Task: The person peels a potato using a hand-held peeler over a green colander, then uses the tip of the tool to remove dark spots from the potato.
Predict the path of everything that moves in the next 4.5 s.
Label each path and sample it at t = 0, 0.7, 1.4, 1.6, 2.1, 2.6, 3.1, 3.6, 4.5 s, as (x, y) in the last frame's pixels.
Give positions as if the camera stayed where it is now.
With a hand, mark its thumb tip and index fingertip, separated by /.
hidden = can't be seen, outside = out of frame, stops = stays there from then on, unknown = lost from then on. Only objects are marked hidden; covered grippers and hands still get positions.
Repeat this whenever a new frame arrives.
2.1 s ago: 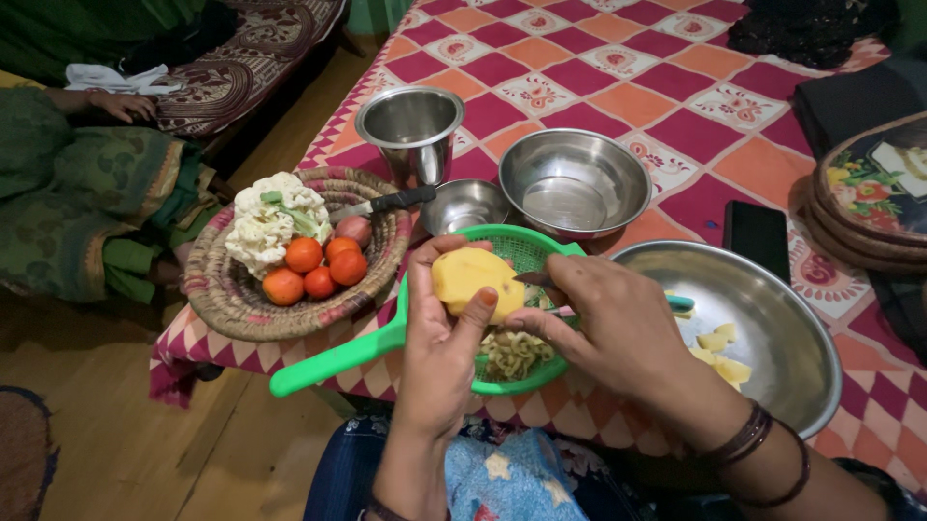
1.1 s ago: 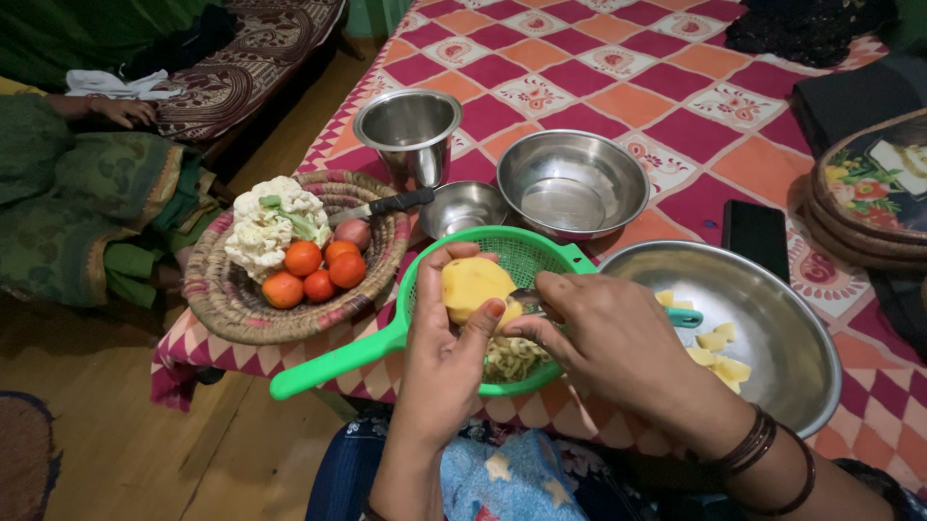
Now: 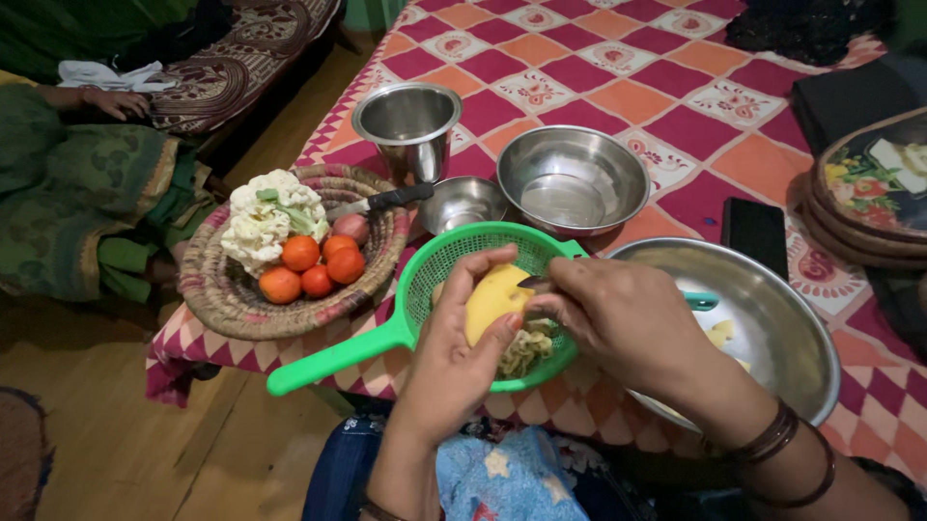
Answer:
peeled yellow potato: (495, 301) (496, 314) (498, 318) (500, 320) (507, 326) (513, 305) (511, 299) (504, 290) (496, 304)
small knife with teal handle: (535, 282) (539, 300) (531, 309) (530, 314) (539, 322) (532, 312) (538, 299) (549, 294) (538, 285)
left hand: (520, 320)/(513, 255) (513, 334)/(508, 269) (515, 344)/(515, 277) (514, 343)/(512, 279) (522, 350)/(513, 280) (510, 336)/(513, 262) (528, 329)/(517, 250) (512, 327)/(501, 248) (516, 328)/(503, 258)
right hand: (535, 308)/(561, 290) (534, 328)/(566, 302) (532, 330)/(546, 316) (526, 334)/(544, 312) (535, 340)/(542, 336) (531, 329)/(537, 316) (538, 316)/(545, 319) (539, 308)/(554, 308) (529, 314)/(566, 294)

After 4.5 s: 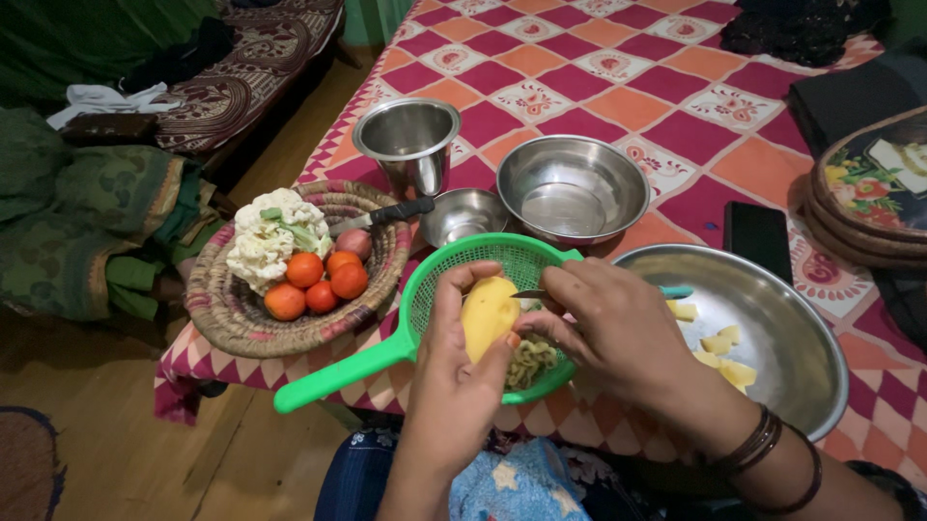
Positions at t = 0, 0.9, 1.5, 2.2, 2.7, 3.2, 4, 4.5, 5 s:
peeled yellow potato: (490, 314) (497, 312) (470, 312) (485, 313) (497, 320) (460, 305) (468, 318) stops
small knife with teal handle: (532, 294) (530, 308) (532, 286) (520, 291) (524, 297) (535, 292) (511, 319) (512, 313) (505, 317)
left hand: (511, 338)/(495, 269) (516, 342)/(501, 272) (483, 329)/(458, 268) (483, 325)/(465, 270) (494, 336)/(483, 274) (470, 311)/(443, 265) (433, 305)/(437, 270) (456, 305)/(439, 275) (461, 309)/(433, 289)
right hand: (523, 323)/(559, 302) (529, 323)/(531, 313) (532, 302)/(556, 301) (529, 306)/(536, 313) (523, 313)/(547, 323) (529, 309)/(547, 312) (503, 354)/(532, 337) (506, 346)/(534, 325) (508, 339)/(527, 327)

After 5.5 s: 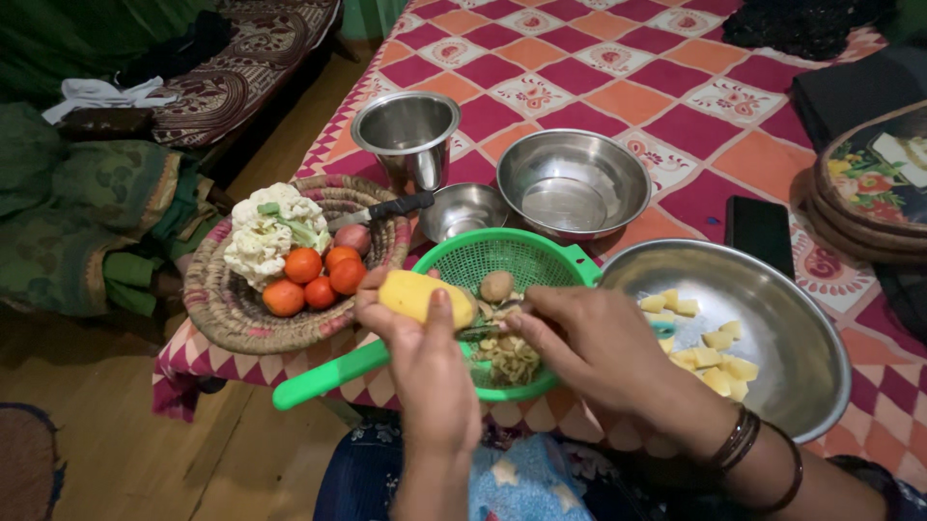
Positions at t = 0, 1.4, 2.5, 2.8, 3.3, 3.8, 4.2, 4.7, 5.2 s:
peeled yellow potato: (424, 300) (501, 301) (456, 298) (466, 303) (490, 312) (491, 313) (497, 310) (500, 311) (469, 301)
small knife with teal handle: (516, 305) (533, 281) (528, 295) (528, 284) (534, 279) (529, 294) (532, 283) (527, 291) (538, 291)
left hand: (440, 294)/(394, 269) (525, 333)/(500, 246) (476, 333)/(443, 242) (500, 333)/(459, 253) (492, 348)/(505, 270) (497, 345)/(510, 275) (507, 340)/(518, 267) (506, 340)/(517, 270) (464, 338)/(480, 264)
right hand: (518, 323)/(536, 330) (526, 310)/(542, 290) (531, 314)/(552, 309) (543, 307)/(557, 302) (542, 292)/(558, 301) (528, 315)/(547, 309) (526, 313)/(553, 304) (524, 313)/(526, 329) (539, 289)/(553, 296)

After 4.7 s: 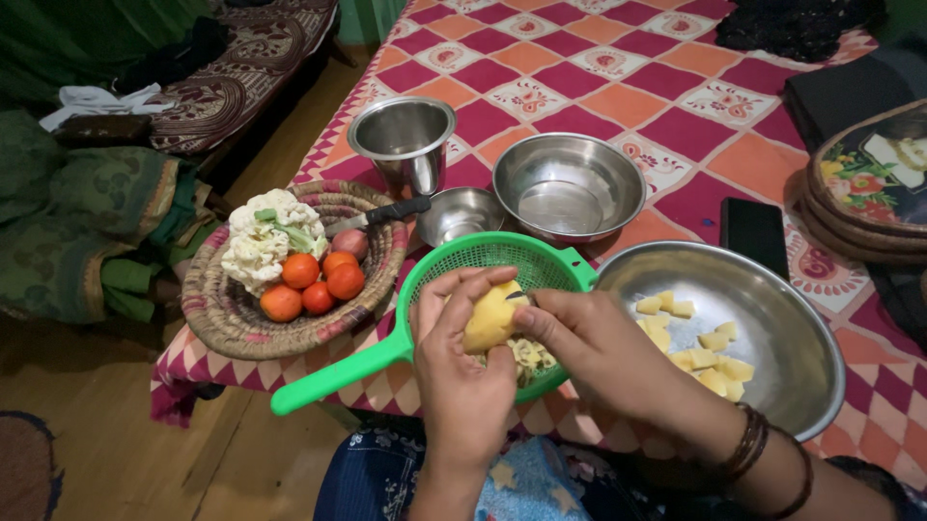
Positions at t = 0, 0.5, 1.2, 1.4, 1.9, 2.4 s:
peeled yellow potato: (494, 316) (463, 306) (478, 313) (482, 316) (489, 330) (492, 341)
small knife with teal handle: (520, 295) (533, 294) (521, 287) (521, 290) (521, 306) (520, 323)
left hand: (500, 345)/(510, 274) (459, 343)/(474, 269) (486, 343)/(488, 271) (491, 342)/(498, 273) (494, 357)/(513, 291) (495, 362)/(520, 305)
right hand: (517, 317)/(520, 334) (534, 293)/(548, 300) (523, 300)/(541, 306) (522, 308)/(530, 307) (523, 325)/(546, 321) (522, 337)/(502, 311)

